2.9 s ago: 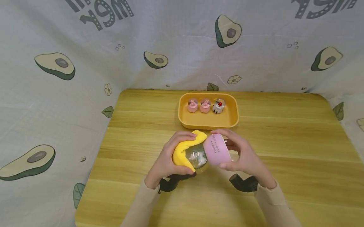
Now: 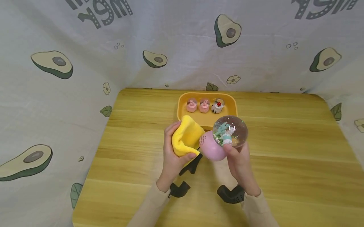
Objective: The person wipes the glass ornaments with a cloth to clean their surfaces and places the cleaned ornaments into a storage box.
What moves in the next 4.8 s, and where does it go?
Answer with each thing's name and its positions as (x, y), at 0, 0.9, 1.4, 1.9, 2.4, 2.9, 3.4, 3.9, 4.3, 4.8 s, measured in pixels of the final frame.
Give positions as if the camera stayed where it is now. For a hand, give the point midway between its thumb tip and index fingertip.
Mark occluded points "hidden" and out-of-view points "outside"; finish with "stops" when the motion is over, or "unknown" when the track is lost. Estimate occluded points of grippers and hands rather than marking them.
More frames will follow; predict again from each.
large snow globe with pink base: (224, 137) (213, 137) (208, 139) (206, 146) (204, 154) (208, 150) (215, 146) (213, 143) (209, 143) (204, 141)
yellow cloth with black trim: (187, 137) (180, 137) (185, 136) (186, 138) (186, 139) (188, 139) (189, 136) (188, 141) (184, 138) (177, 135)
left hand: (194, 138) (190, 137) (202, 136) (203, 137) (201, 136) (207, 148) (212, 153) (204, 148) (197, 144) (191, 137)
right hand: (234, 131) (231, 138) (221, 142) (216, 151) (214, 160) (219, 154) (225, 144) (229, 140) (223, 138) (222, 147)

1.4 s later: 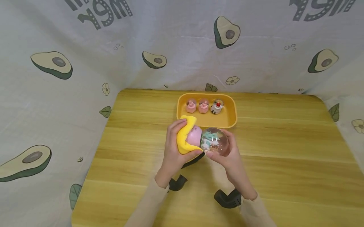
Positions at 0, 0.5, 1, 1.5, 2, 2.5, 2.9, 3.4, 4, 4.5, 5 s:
large snow globe with pink base: (207, 139) (206, 146) (203, 154) (208, 150) (214, 146) (213, 143) (208, 143) (204, 141) (200, 145) (204, 149) (202, 160)
yellow cloth with black trim: (185, 136) (185, 139) (185, 139) (188, 140) (188, 136) (188, 141) (184, 139) (177, 135) (172, 135) (178, 139) (181, 140)
left hand: (201, 136) (203, 137) (200, 137) (207, 148) (211, 153) (203, 148) (197, 144) (190, 138) (185, 137) (193, 139) (195, 138)
right hand: (220, 143) (216, 151) (213, 160) (219, 154) (225, 144) (228, 140) (223, 138) (221, 147) (216, 155) (217, 157) (212, 170)

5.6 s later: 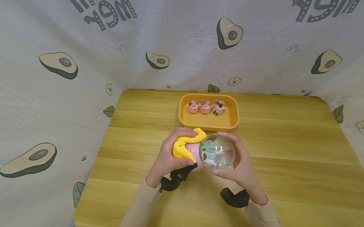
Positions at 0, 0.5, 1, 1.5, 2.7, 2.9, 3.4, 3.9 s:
large snow globe with pink base: (209, 153) (211, 147) (205, 148) (214, 148) (234, 117) (233, 115) (231, 111) (227, 112)
yellow cloth with black trim: (185, 146) (186, 144) (182, 143) (176, 144) (152, 163) (155, 167) (160, 172) (160, 172)
left hand: (201, 148) (205, 150) (198, 139) (182, 134) (166, 159) (177, 164) (186, 166) (185, 160)
right hand: (222, 152) (227, 140) (216, 150) (228, 148) (246, 113) (244, 110) (242, 106) (237, 108)

